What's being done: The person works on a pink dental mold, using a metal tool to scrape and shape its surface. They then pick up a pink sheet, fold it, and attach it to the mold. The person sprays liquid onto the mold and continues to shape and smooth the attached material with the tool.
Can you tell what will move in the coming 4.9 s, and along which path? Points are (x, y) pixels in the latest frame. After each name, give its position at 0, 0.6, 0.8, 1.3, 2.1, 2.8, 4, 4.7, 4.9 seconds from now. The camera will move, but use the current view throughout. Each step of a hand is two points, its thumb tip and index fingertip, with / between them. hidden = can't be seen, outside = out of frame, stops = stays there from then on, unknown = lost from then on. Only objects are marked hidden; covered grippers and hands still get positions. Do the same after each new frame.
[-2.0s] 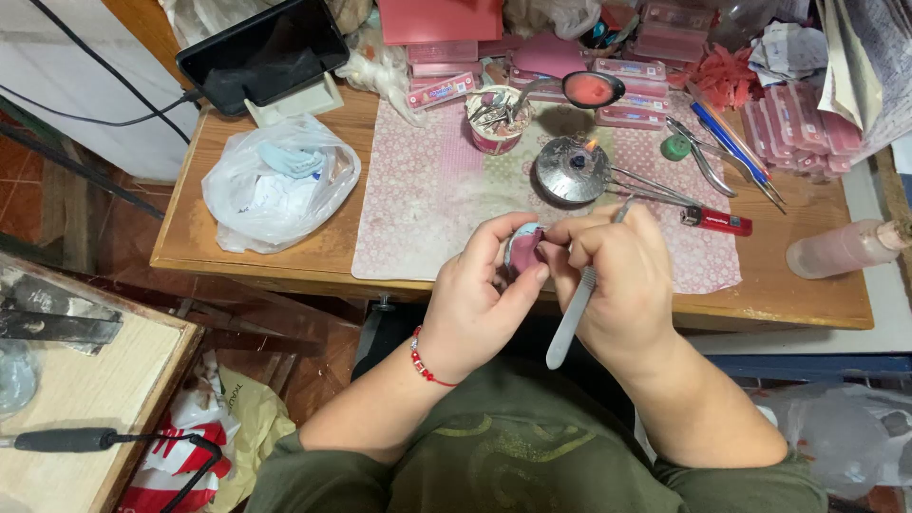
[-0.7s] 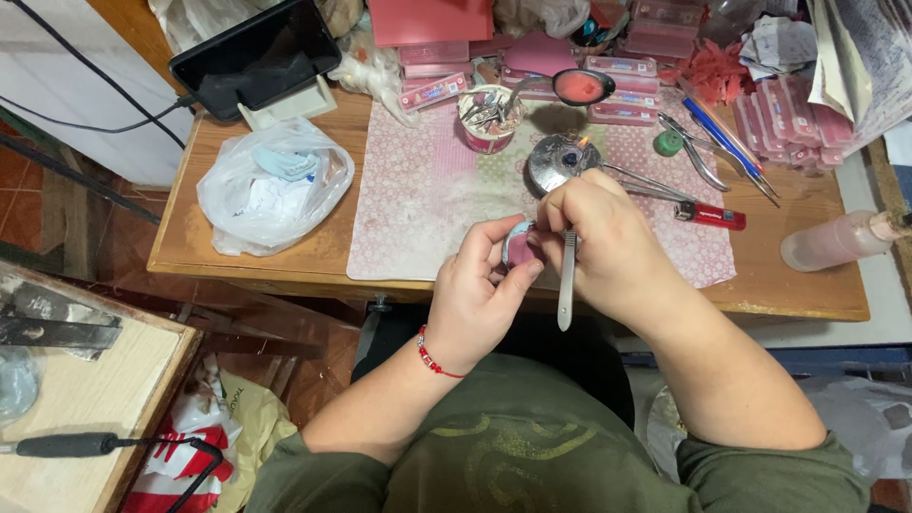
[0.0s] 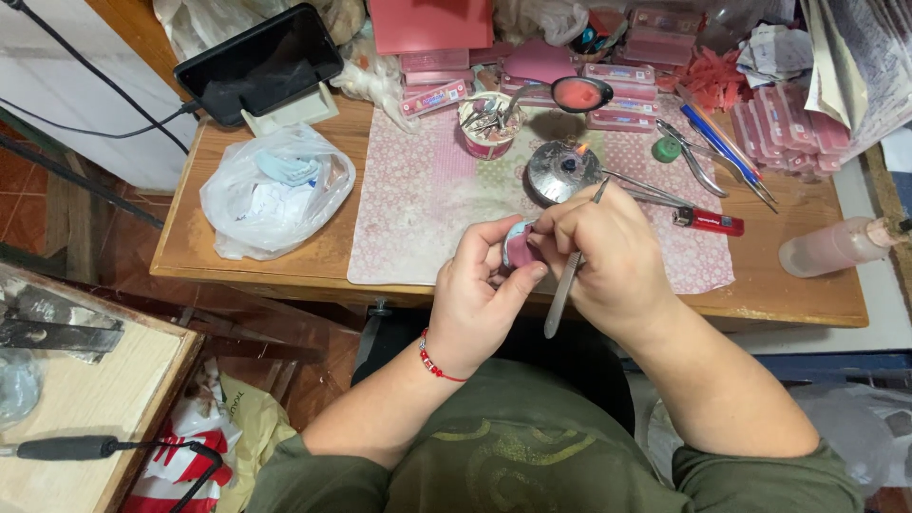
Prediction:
dental mold with pink base plate: (519, 247) (515, 244) (512, 242) (515, 261) (534, 274) (536, 276) (485, 242) stops
flat-handled metal scalpel: (571, 266) (554, 274) (557, 269) (770, 323) (799, 410) (675, 252) (695, 207) stops
thin metal wax carver: (732, 160) (732, 160) (732, 160) hidden hidden hidden hidden (776, 161) (684, 203)
left hand: (535, 268)/(515, 223) (529, 263)/(513, 224) (526, 260)/(512, 219) (505, 263)/(515, 230) (524, 289)/(541, 239) (542, 268)/(542, 252) (454, 248)/(458, 240) stops
right hand: (539, 223)/(561, 253) (523, 245)/(552, 246) (528, 235)/(555, 236) (697, 279)/(709, 251) (779, 377)/(804, 365) (677, 257)/(674, 268) (755, 188)/(761, 169) (736, 164)/(735, 203) (653, 210)/(655, 225)

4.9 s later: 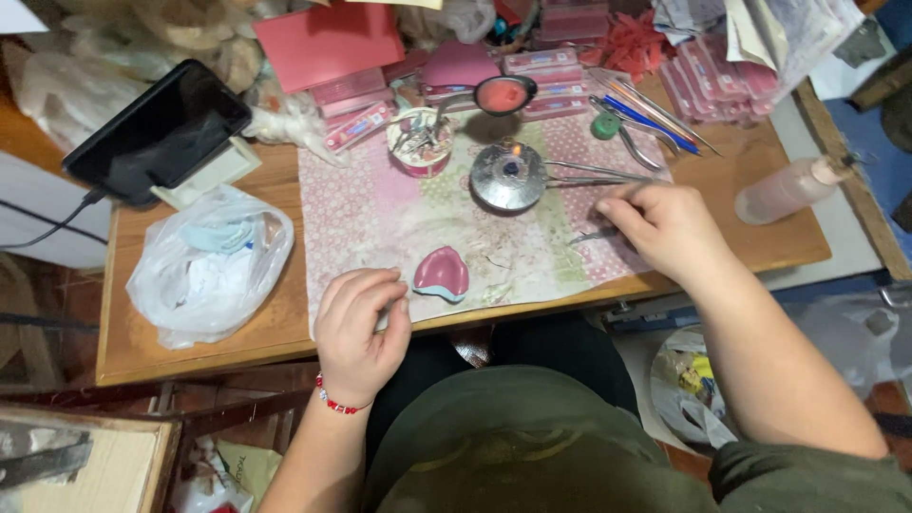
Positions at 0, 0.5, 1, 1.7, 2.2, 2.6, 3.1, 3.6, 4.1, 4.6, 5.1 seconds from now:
thin metal wax carver: (627, 198) (591, 185) (595, 188) (598, 187) (600, 188) (601, 188) (601, 190) (599, 191) (592, 189) (520, 267) (520, 267)
left hand: (402, 294)/(406, 289) (451, 288)/(433, 272) (447, 293)/(436, 270) (435, 288)/(435, 264) (419, 285)/(434, 267) (443, 284)/(431, 268) (435, 284)/(429, 268) (441, 285)/(432, 269) stops
right hand: (600, 204)/(606, 217) (566, 172)/(550, 157) (571, 178)/(559, 166) (578, 175)/(571, 171) (581, 177)/(574, 174) (580, 177)/(576, 174) (580, 180)/(576, 175) (581, 181)/(578, 176) (581, 182)/(577, 171) (495, 269)/(502, 265) (491, 267)/(498, 267)

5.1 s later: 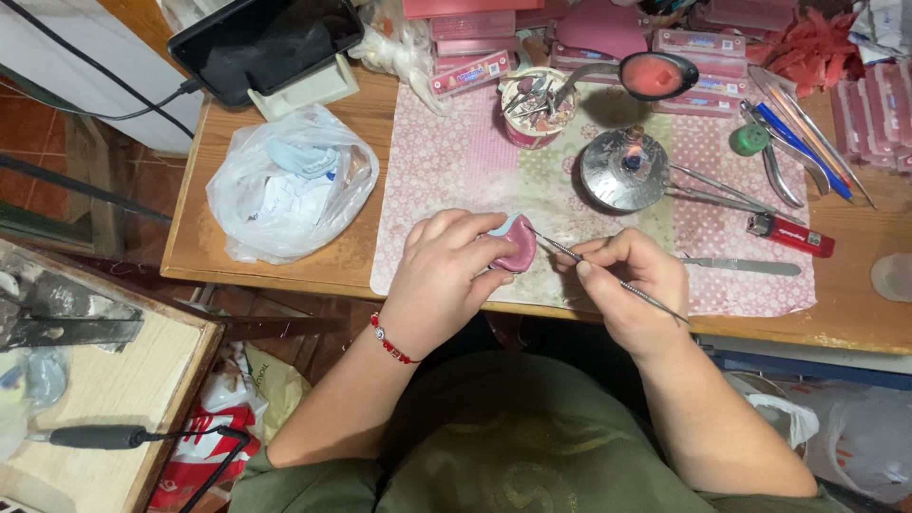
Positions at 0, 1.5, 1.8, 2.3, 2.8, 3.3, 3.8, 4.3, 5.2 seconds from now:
dental mold with pink base plate: (513, 244) (516, 253) (516, 254) (515, 254) (514, 253) (514, 253) (514, 254) (513, 255) (472, 267)
thin metal wax carver: (610, 276) (710, 226) (707, 224) (703, 228) (622, 306) (619, 316) (606, 328) (644, 323) hidden
left hand: (510, 276)/(511, 253) (526, 287)/(514, 254) (518, 285)/(511, 259) (519, 287)/(512, 258) (513, 286)/(513, 259) (516, 283)/(513, 259) (517, 283)/(510, 261) (514, 289)/(516, 259) (477, 290)/(474, 269)
right hand: (577, 268)/(584, 269) (690, 200)/(683, 187) (692, 207)/(685, 189) (686, 212)/(676, 183) (589, 287)/(577, 283) (584, 300)/(576, 299) (570, 310)/(561, 311) (622, 333)/(612, 330) unknown

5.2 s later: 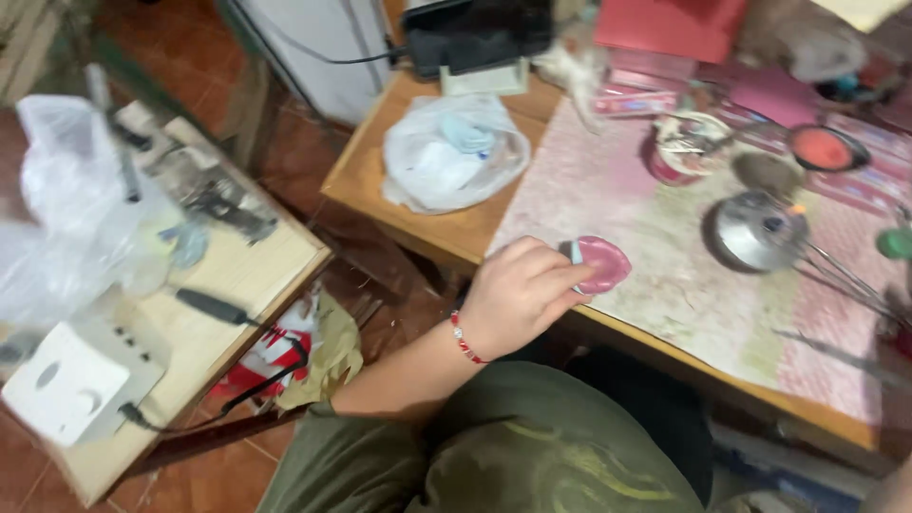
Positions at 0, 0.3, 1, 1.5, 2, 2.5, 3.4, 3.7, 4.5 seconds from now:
dental mold with pink base plate: (600, 265) (432, 153) hidden hidden (437, 162) stops
light blue dental cast: (466, 135) (466, 135) (501, 162) (533, 187) (660, 295) (695, 312) (678, 307) stops
left hand: (590, 290)/(595, 270) (441, 185)/(430, 165) (484, 148)/(483, 130) (520, 213)/(522, 187) (650, 319)/(652, 222) (675, 337)/(676, 271) (655, 284)/(674, 280) (715, 159)/(731, 152) (778, 55)/(791, 49)

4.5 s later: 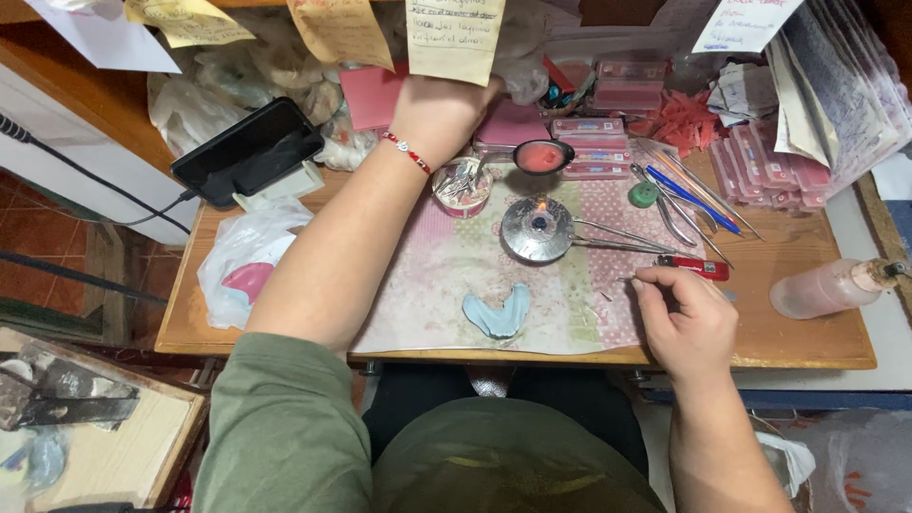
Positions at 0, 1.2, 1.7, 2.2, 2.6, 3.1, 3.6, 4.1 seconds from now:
pink trapezoid sheet: hidden (550, 228) (562, 222) (520, 227) (534, 248) (560, 224) (544, 233) (530, 228)
left hand: (482, 96)/(489, 89) (479, 186)/(479, 180) (501, 207)/(493, 227) (491, 211)/(491, 228) (508, 230)/(508, 244) (495, 206)/(486, 236) (505, 215)/(498, 236) (498, 217)/(501, 226)
right hand: (640, 280)/(643, 275) (582, 223)/(605, 213) (597, 217)/(617, 213) (580, 224)/(599, 220) (570, 237)/(586, 233) (591, 222)/(614, 219) (576, 229)/(598, 224) (581, 227)/(597, 226)

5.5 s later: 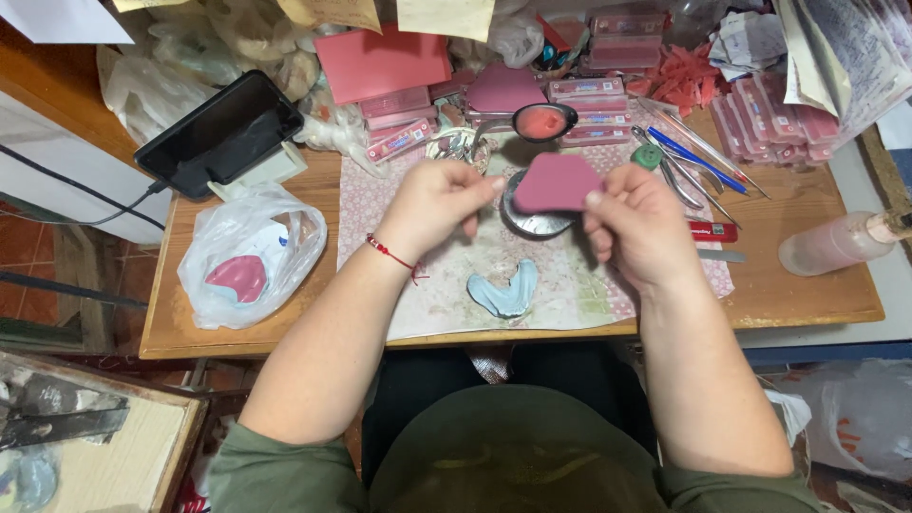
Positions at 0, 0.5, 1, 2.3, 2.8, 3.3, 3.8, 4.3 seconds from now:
pink trapezoid sheet: (557, 185) (534, 202) (548, 211) (539, 222) (512, 195) (549, 195) (578, 171) (536, 200)
left hand: (500, 185)/(493, 202) (509, 206)/(506, 221) (509, 199)/(515, 193) (505, 198)/(505, 216) (478, 181)/(481, 196) (509, 217)/(507, 210) (487, 181)/(467, 175) (504, 193)/(503, 214)
right hand: (590, 196)/(610, 191) (598, 188)/(619, 188) (612, 186)/(589, 188) (569, 215)/(591, 203) (591, 194)/(614, 190) (579, 209)/(600, 196) (604, 188)/(626, 183) (567, 219)/(592, 208)

